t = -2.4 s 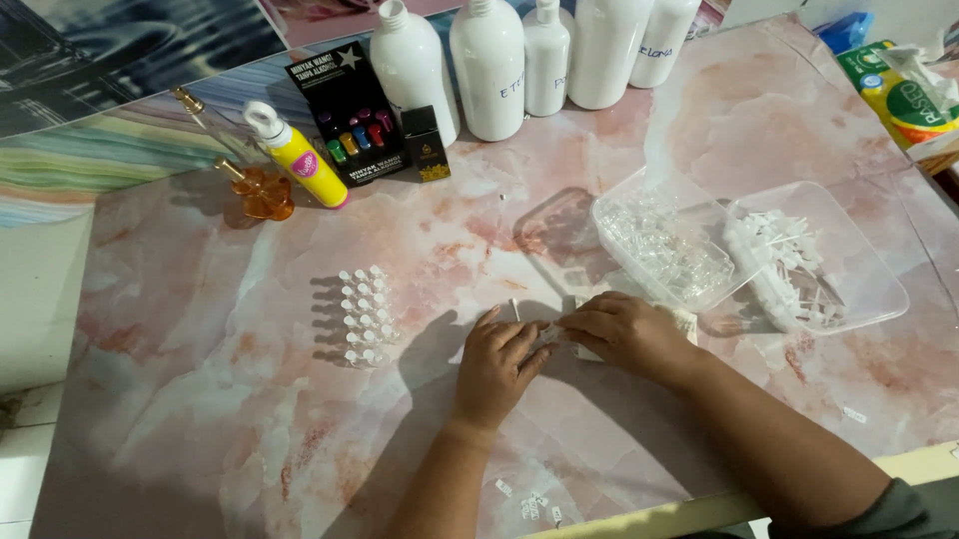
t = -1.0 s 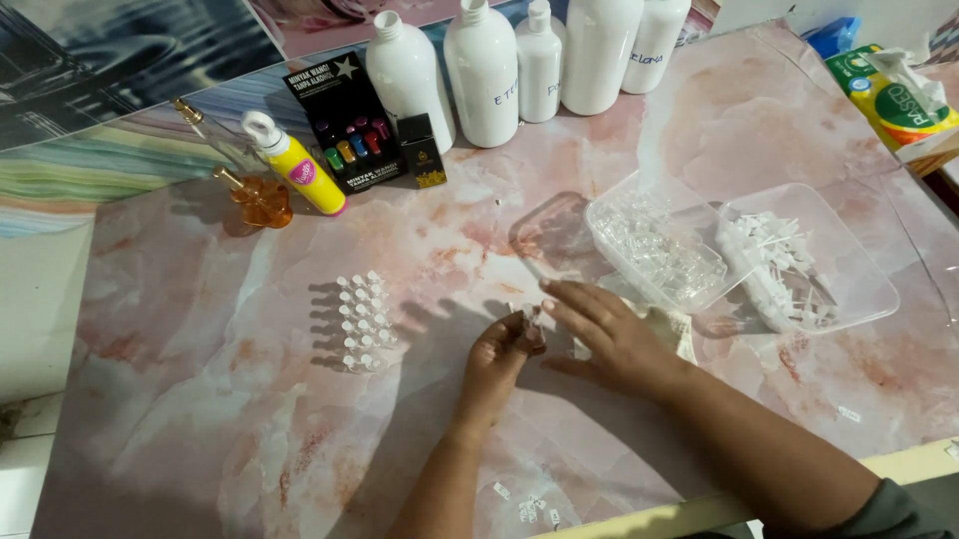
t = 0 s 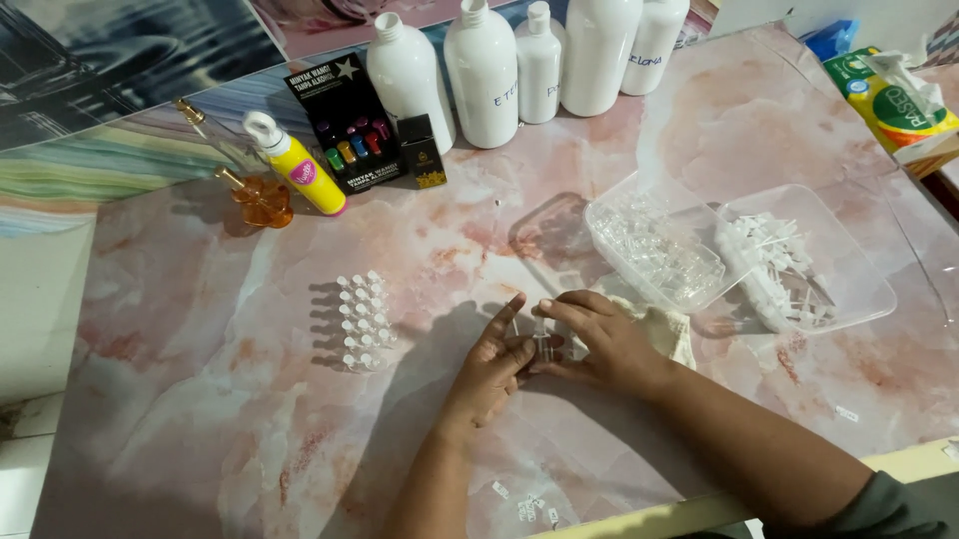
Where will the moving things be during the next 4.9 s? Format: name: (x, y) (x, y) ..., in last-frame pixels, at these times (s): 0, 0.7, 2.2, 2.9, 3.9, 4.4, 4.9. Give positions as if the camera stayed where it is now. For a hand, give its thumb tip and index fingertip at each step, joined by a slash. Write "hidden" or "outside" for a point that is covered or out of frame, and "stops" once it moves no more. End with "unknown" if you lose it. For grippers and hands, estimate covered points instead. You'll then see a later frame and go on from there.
small clear vial with white cap: (541, 332) (541, 333) (504, 329) (389, 354) stops
left hand: (531, 344)/(516, 295) (532, 345)/(517, 298) (505, 347)/(496, 315) (432, 377)/(382, 364) (435, 376)/(383, 363) (566, 345)/(549, 311) (613, 346)/(613, 315)
right hand: (540, 363)/(543, 298) (538, 366)/(543, 299) (512, 333)/(511, 313) (402, 360)/(406, 339) (418, 351)/(417, 340) (567, 339)/(560, 323) (597, 344)/(585, 333)

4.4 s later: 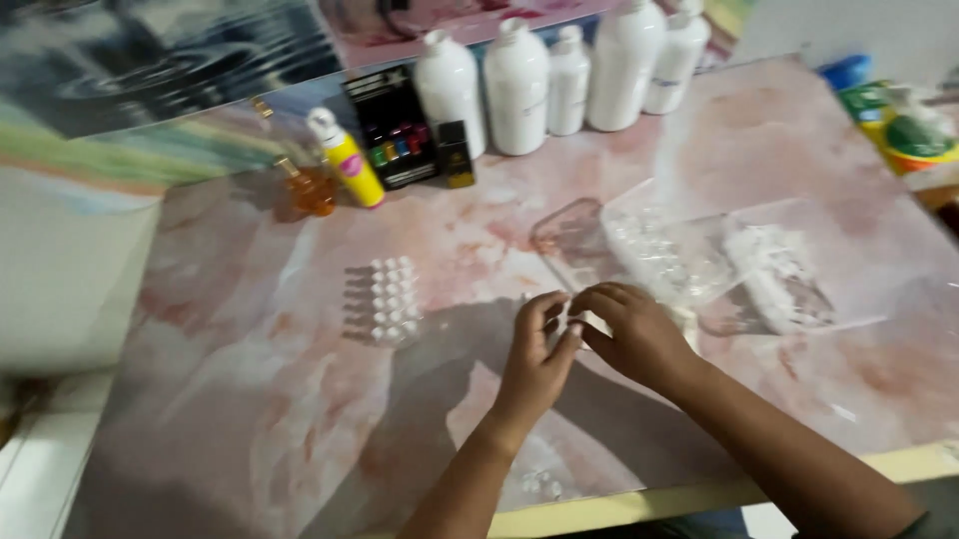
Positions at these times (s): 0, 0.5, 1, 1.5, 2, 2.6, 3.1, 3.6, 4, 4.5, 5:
small clear open vial: hidden hidden hidden hidden hidden (487, 279) (493, 315) (513, 311) (516, 313) (518, 309) (509, 306)
left hand: (578, 328)/(564, 296) (622, 335)/(623, 306) (624, 335)/(631, 306) (672, 210)/(654, 219) (700, 216)/(658, 216) (495, 287)/(488, 267) (521, 314)/(499, 288) (527, 321)/(515, 299) (529, 321)/(517, 301) (527, 322)/(519, 299) (512, 309)/(512, 293)
right hand: (579, 325)/(573, 309) (607, 337)/(596, 326) (605, 335)/(596, 328) (672, 245)/(670, 223) (684, 259)/(679, 236) (543, 295)/(542, 276) (533, 318)/(538, 310) (546, 304)/(540, 294) (555, 307)/(549, 296) (548, 299)/(550, 292) (542, 309)/(551, 303)

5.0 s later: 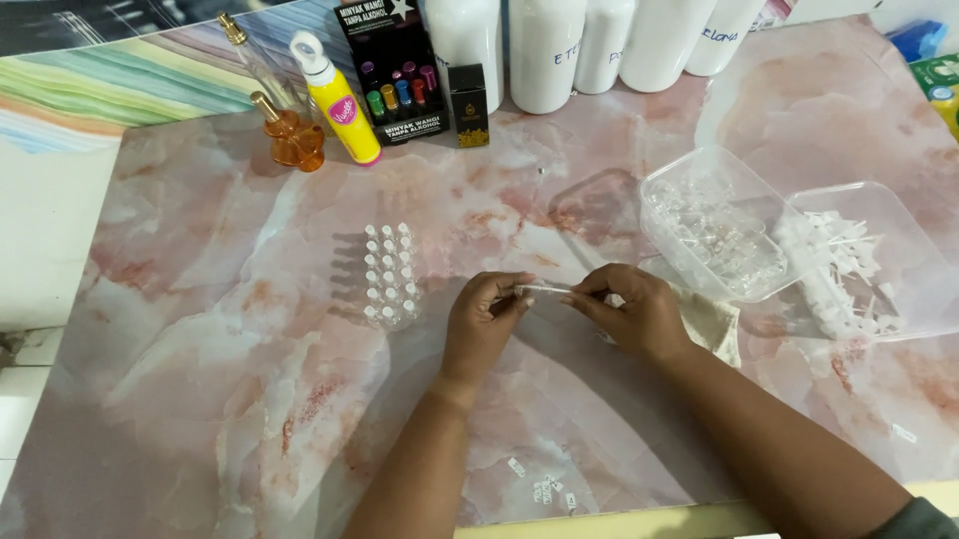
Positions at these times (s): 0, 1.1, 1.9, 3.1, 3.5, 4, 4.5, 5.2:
white cotton swab: (551, 289) (555, 306) (552, 296) (563, 293) (577, 292) (575, 297) (558, 298) (560, 297)
small clear open vial: (527, 292) (540, 307) (537, 299) (533, 304) (550, 300) (546, 299) (543, 303) (527, 312)
left hand: (531, 296)/(533, 277) (525, 302)/(543, 298) (541, 313)/(535, 281) (549, 313)/(543, 286) (552, 317)/(544, 289) (548, 317)/(542, 289) (551, 317)/(543, 285) (554, 312)/(547, 291)
right hand: (566, 297)/(578, 291) (579, 314)/(572, 307) (570, 298)/(570, 286) (586, 268)/(581, 284) (585, 290)/(582, 283) (593, 299)/(586, 290) (576, 287)/(572, 282) (586, 277)/(582, 290)

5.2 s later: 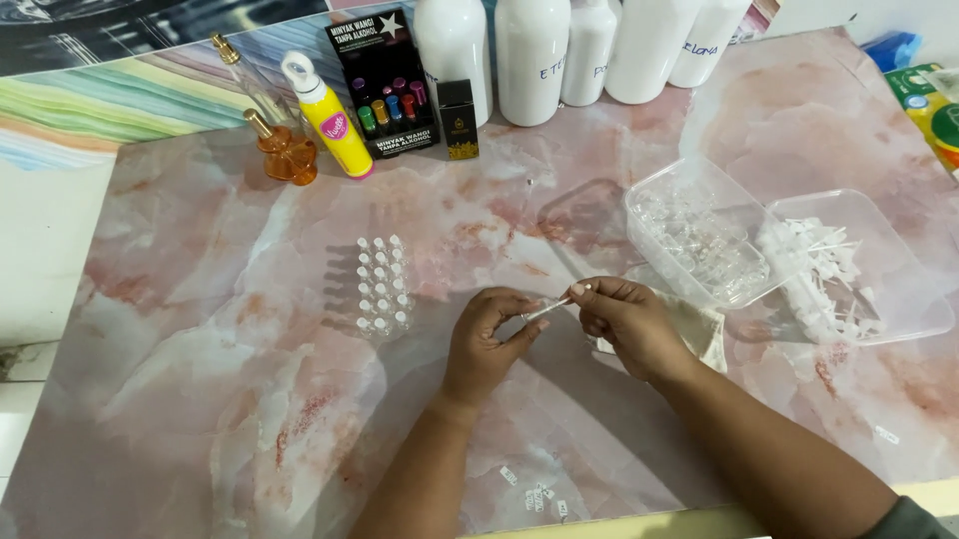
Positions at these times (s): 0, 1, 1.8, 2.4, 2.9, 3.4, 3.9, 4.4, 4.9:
white cotton swab: (550, 307) (567, 317) (558, 308) (562, 314) (557, 309) (554, 308) (554, 304) (560, 298) (560, 318)
small clear open vial: (517, 322) (544, 320) (536, 314) (541, 320) (542, 317) (537, 314) (533, 310) (523, 316) (543, 324)
right hand: (575, 286)/(572, 300) (583, 313)/(579, 309) (572, 296)/(565, 302) (575, 297)/(573, 303) (571, 310)/(567, 300) (570, 307)/(565, 300) (569, 302)/(566, 296) (584, 274)/(578, 290) (570, 318)/(570, 315)

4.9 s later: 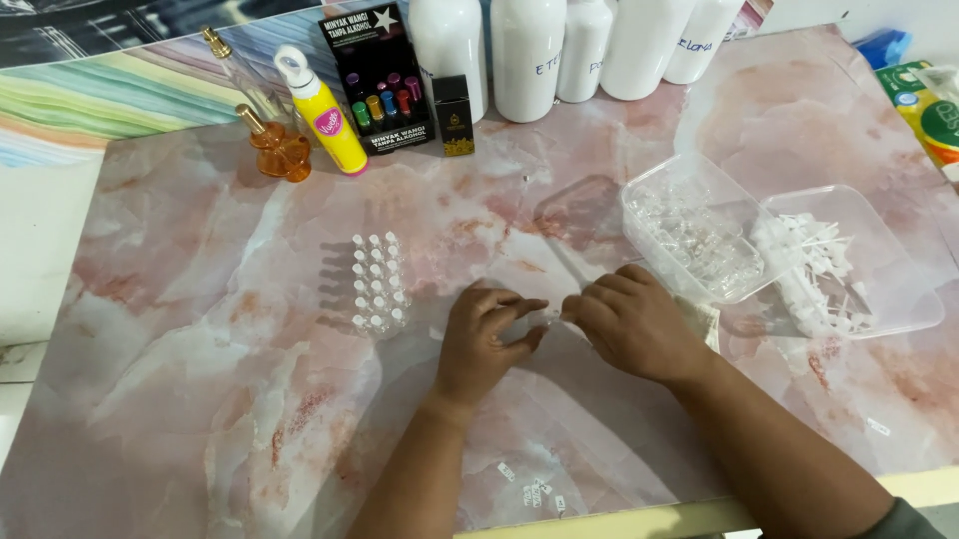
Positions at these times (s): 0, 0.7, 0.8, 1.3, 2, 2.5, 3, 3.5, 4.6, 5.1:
white cotton swab: (557, 313) (550, 310) (553, 309) (553, 310) (571, 280) (554, 299) (559, 300) (547, 304) (542, 305) (558, 312)
small clear open vial: (541, 319) (535, 314) (536, 315) (537, 315) (516, 305) (524, 313) (532, 312) (525, 311) (526, 311) (542, 320)
left hand: (542, 326)/(543, 299) (539, 326)/(536, 299) (543, 321)/(542, 299) (544, 324)/(543, 301) (531, 310)/(525, 288) (536, 322)/(534, 299) (538, 326)/(541, 303) (543, 322)/(538, 293) (543, 327)/(536, 299) (547, 336)/(542, 311)
right hand: (568, 313)/(568, 310) (564, 306)/(557, 300) (561, 307)/(562, 300) (563, 305)/(562, 299) (593, 263)/(588, 266) (579, 285)/(578, 283) (579, 289)/(577, 289) (572, 292)/(565, 300) (552, 304)/(558, 297) (565, 309)/(573, 318)

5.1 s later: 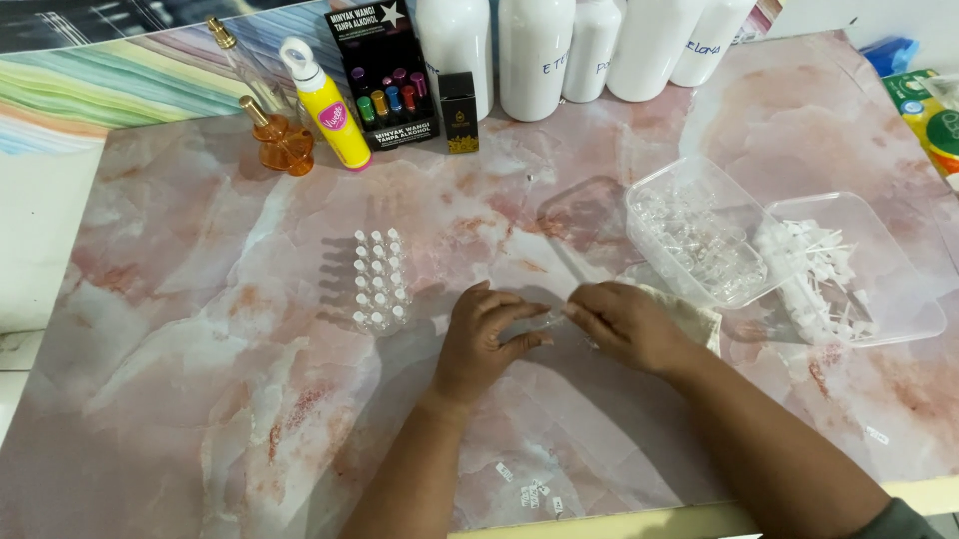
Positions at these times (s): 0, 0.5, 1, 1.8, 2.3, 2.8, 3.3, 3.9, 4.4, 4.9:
small clear open vial: (544, 320) (542, 325) (529, 310) (534, 308) (534, 309) (535, 314) (520, 307) (526, 305) (540, 316) (529, 312)
left hand: (549, 336)/(544, 311) (551, 332)/(554, 318) (541, 328)/(532, 296) (548, 320)/(543, 292) (542, 321)/(537, 294) (550, 325)/(543, 297) (539, 313)/(532, 289) (541, 316)/(532, 293) (550, 329)/(545, 304) (545, 325)/(538, 297)
right hand: (567, 310)/(575, 319) (568, 315)/(563, 304) (560, 304)/(556, 292) (568, 291)/(565, 287) (565, 298)/(559, 304) (561, 307)/(557, 301) (590, 275)/(581, 279) (578, 285)/(575, 288) (560, 308)/(559, 301) (563, 300)/(558, 300)

